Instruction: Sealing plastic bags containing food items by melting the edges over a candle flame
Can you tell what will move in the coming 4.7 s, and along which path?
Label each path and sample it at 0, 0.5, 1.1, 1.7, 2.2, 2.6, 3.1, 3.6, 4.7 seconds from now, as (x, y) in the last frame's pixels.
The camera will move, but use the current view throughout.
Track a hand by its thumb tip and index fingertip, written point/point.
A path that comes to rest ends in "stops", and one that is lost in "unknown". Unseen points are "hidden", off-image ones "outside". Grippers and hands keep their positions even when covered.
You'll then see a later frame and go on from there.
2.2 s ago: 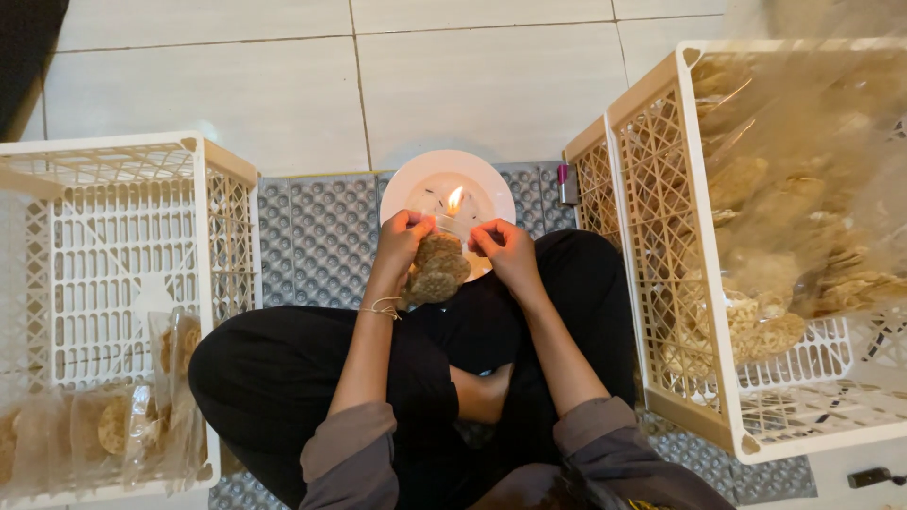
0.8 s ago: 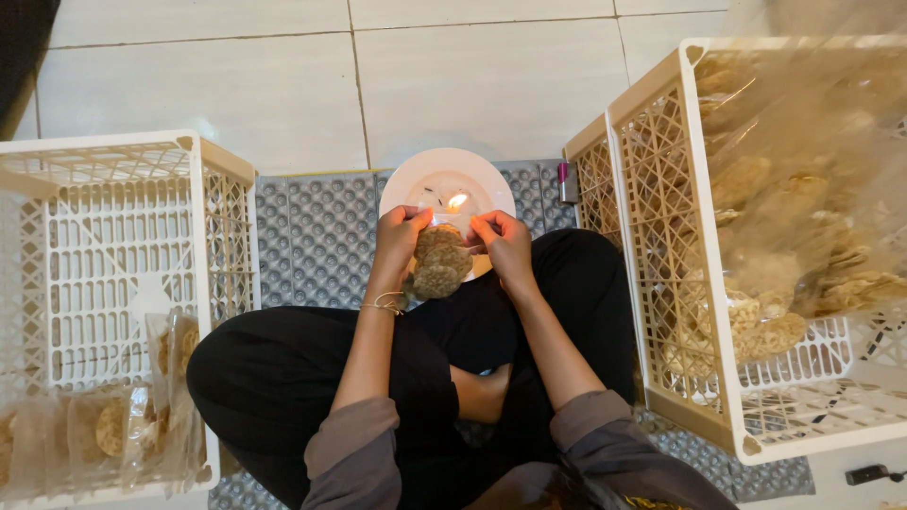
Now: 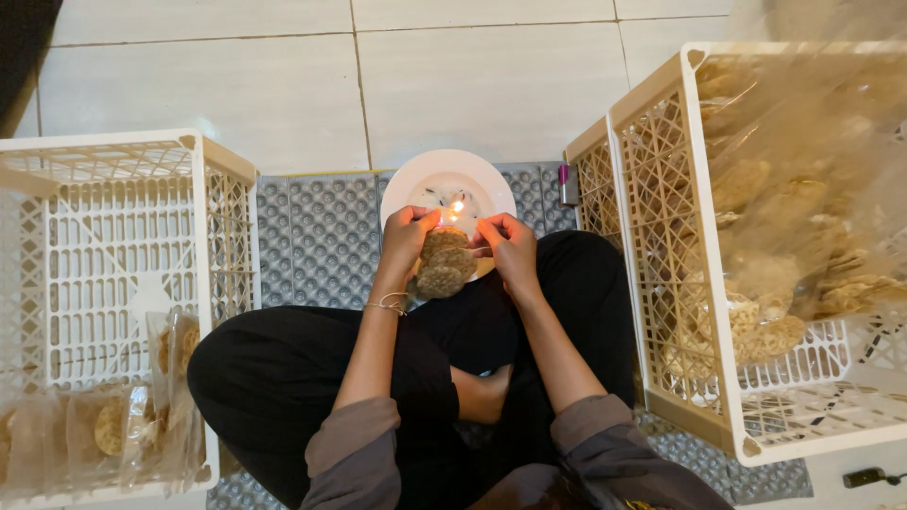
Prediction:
left hand: (441, 213)/(438, 215) (445, 215)/(442, 220) (448, 221)/(446, 229) (447, 226)/(443, 228) (451, 229)/(446, 228) (454, 231)/(448, 230) (458, 236)/(453, 232) (458, 232)/(452, 229) (444, 217)/(442, 224)
right hand: (480, 223)/(477, 233) (485, 225)/(482, 235) (488, 235)/(484, 242) (462, 234)/(467, 229) (458, 234)/(464, 225) (459, 234)/(465, 221) (456, 233)/(462, 226) (464, 228)/(466, 227) (474, 222)/(474, 226)

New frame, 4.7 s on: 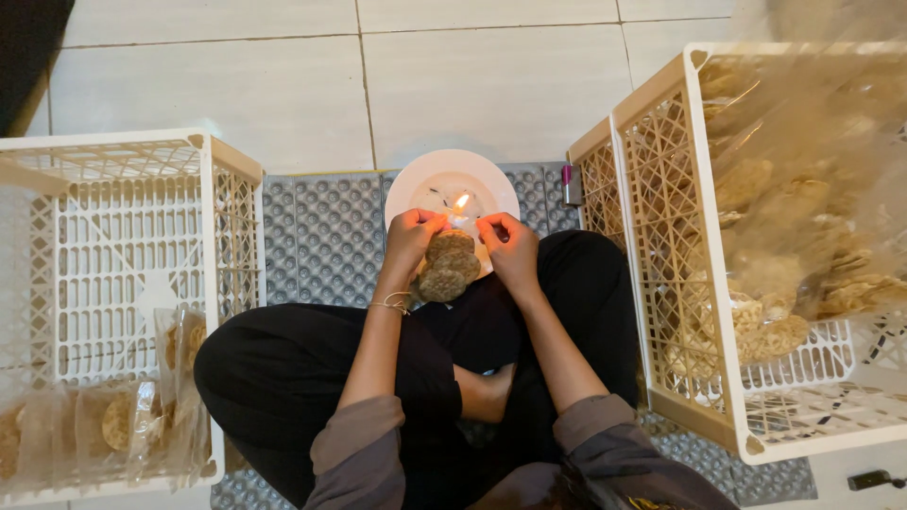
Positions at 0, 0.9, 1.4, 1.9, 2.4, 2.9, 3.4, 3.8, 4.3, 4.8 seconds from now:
left hand: (448, 217)/(447, 223) (454, 216)/(450, 223) (460, 217)/(455, 224) (464, 221)/(459, 227) (468, 225)/(462, 229) (470, 230)/(465, 231) stops
right hand: (479, 222)/(479, 226) (486, 222)/(484, 228) (490, 225)/(488, 230) (494, 227)/(492, 233) (498, 229)/(496, 235) (479, 228)/(483, 228) (478, 234)/(477, 226) (482, 236)/(475, 220) stops

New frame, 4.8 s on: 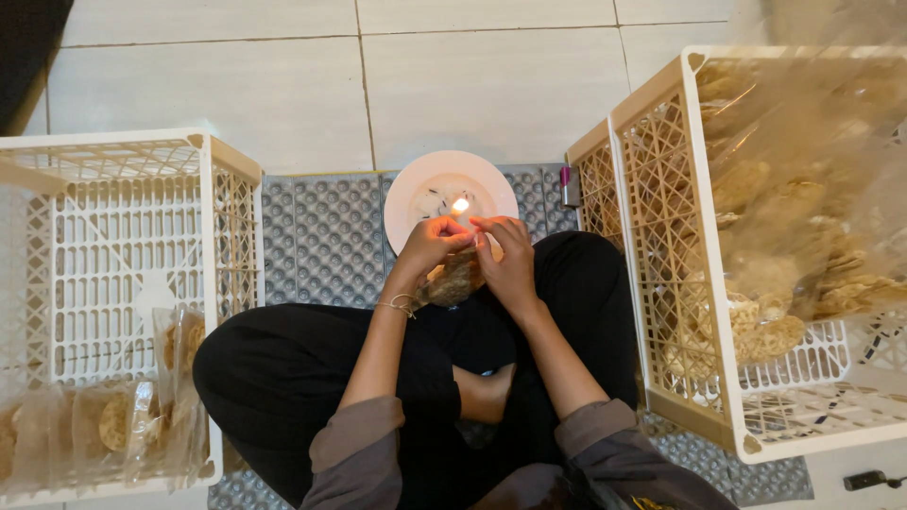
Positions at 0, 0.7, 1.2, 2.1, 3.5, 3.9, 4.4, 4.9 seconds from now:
clear plastic bag of round crackers: (452, 273) (452, 274) (449, 269) (451, 265) (449, 272) (428, 269) (429, 268) (421, 301)
left hand: (471, 234)/(466, 233) (474, 235)/(467, 237) (451, 222)/(446, 225) (451, 214)/(446, 221) (468, 235)/(460, 237) (429, 229)/(425, 229) (408, 238)/(390, 200) (399, 290)/(399, 283)
right hand: (479, 236)/(470, 220) (488, 229)/(484, 216) (476, 230)/(480, 232) (475, 220)/(479, 222) (481, 230)/(477, 223) (469, 244)/(469, 220) (437, 297)/(436, 275) (432, 319)/(427, 299)

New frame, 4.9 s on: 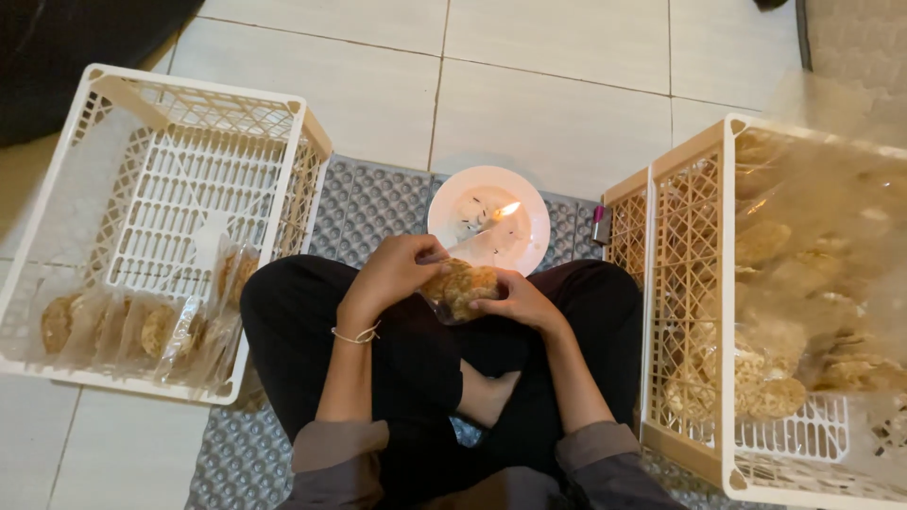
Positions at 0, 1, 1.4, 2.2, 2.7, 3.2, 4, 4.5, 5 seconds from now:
clear plastic bag of round crackers: (461, 286) outside (39, 352) (86, 344) (48, 387) (128, 388) (259, 390) stops
left hand: (446, 270)/(446, 264) (95, 268)/(81, 279) (162, 283)/(165, 290) (187, 279)/(185, 280) (205, 246)/(183, 235) (269, 229)/(263, 235) (294, 214)/(298, 217) (364, 283)/(366, 270) (288, 376)/(286, 368)
right hand: (466, 306)/(464, 288) (446, 317)/(434, 289) (451, 310)/(440, 284) (459, 311)/(450, 285) (463, 311)/(453, 284) (464, 311)/(453, 286) (467, 285)/(465, 290) (496, 302)/(491, 304) (589, 371)/(571, 358)

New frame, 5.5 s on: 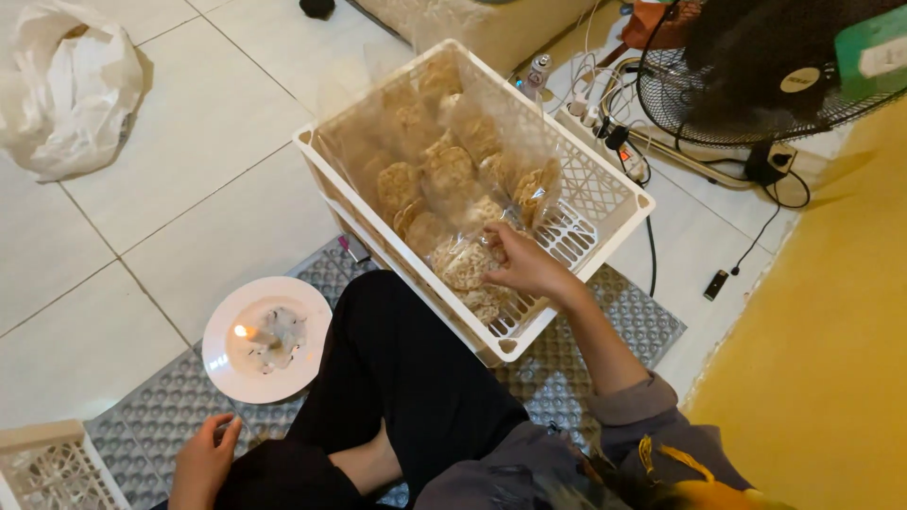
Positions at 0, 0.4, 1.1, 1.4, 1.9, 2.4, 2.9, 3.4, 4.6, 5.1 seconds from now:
clear plastic bag of round crackers: (466, 262) (495, 280) (561, 297) (528, 379) (506, 400) (502, 403) (464, 386) (467, 386) (467, 363) (465, 361)
left hand: (236, 419)/(237, 422) (240, 399)/(237, 399) (369, 357)/(363, 325) (496, 392)/(474, 314) (490, 404)/(485, 363) (484, 418)/(483, 382) (466, 411)/(458, 359) (442, 361)/(449, 350) (431, 350)/(443, 347) (435, 347)/(440, 337)
right hand: (479, 282)/(482, 231) (495, 277)/(498, 264) (593, 279)/(594, 275) (554, 333)/(547, 336) (574, 331)/(575, 323) (508, 353)/(512, 358) (499, 380)/(512, 311) (477, 363)/(478, 357) (498, 341)/(487, 332) (487, 349)/(486, 332)

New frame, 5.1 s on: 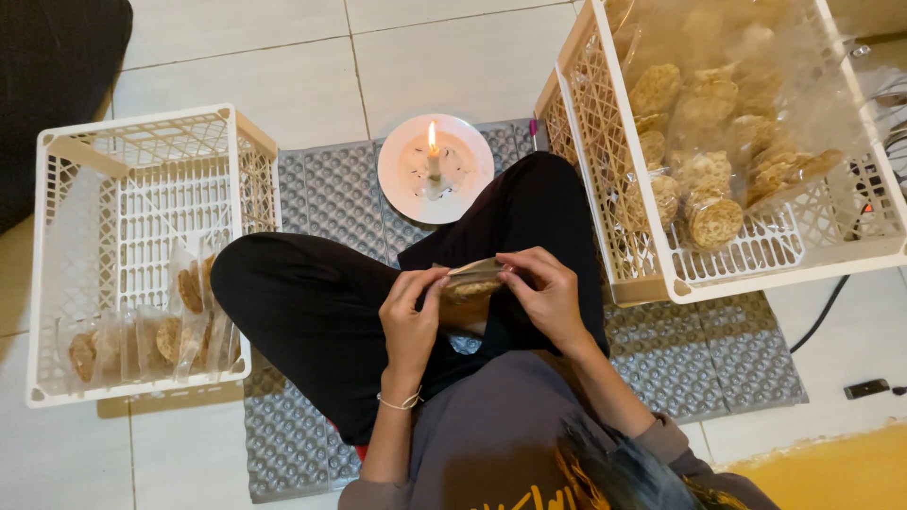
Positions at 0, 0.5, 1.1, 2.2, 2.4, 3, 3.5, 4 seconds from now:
left hand: (443, 275)/(447, 264) (442, 278)/(448, 265) (475, 271)/(472, 274) (471, 273)/(477, 281) (472, 274)/(478, 282) (480, 273)/(481, 276) (469, 258)/(473, 261) (451, 244)/(446, 222)
right hand: (498, 272)/(496, 254) (501, 270)/(498, 258) (495, 274)/(492, 262) (489, 285)/(486, 269) (489, 281)/(486, 278) (491, 268)/(488, 266) (498, 260)/(489, 257) (508, 236)/(499, 243)

